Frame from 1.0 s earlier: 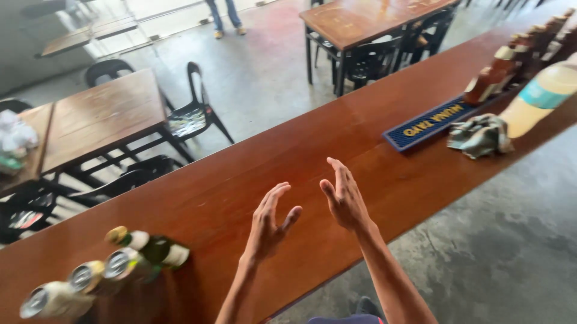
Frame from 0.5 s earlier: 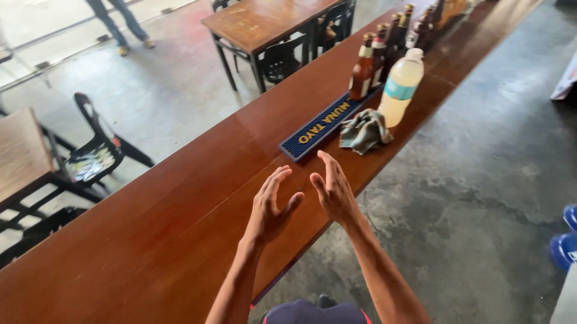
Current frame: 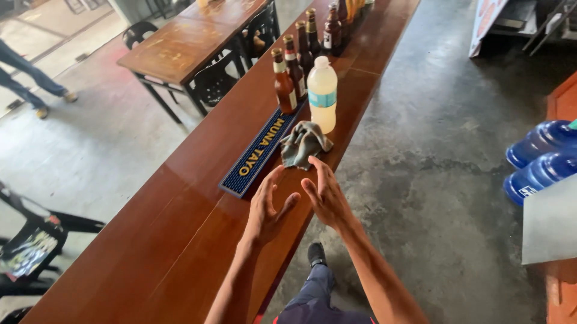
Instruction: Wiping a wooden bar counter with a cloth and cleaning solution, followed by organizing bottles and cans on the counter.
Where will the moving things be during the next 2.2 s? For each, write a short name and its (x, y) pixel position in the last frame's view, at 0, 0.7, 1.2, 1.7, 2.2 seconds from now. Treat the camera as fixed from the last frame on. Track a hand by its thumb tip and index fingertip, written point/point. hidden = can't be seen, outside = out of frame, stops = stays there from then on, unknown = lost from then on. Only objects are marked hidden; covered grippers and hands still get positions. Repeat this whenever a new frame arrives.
left hand: (298, 195)/(280, 165) (279, 113)/(259, 90) (261, 85)/(238, 65) (282, 62)/(261, 49) (280, 61)/(280, 69)
right hand: (304, 181)/(312, 157) (276, 98)/(287, 76) (259, 57)/(262, 37) (284, 45)/(281, 33) (278, 54)/(282, 55)

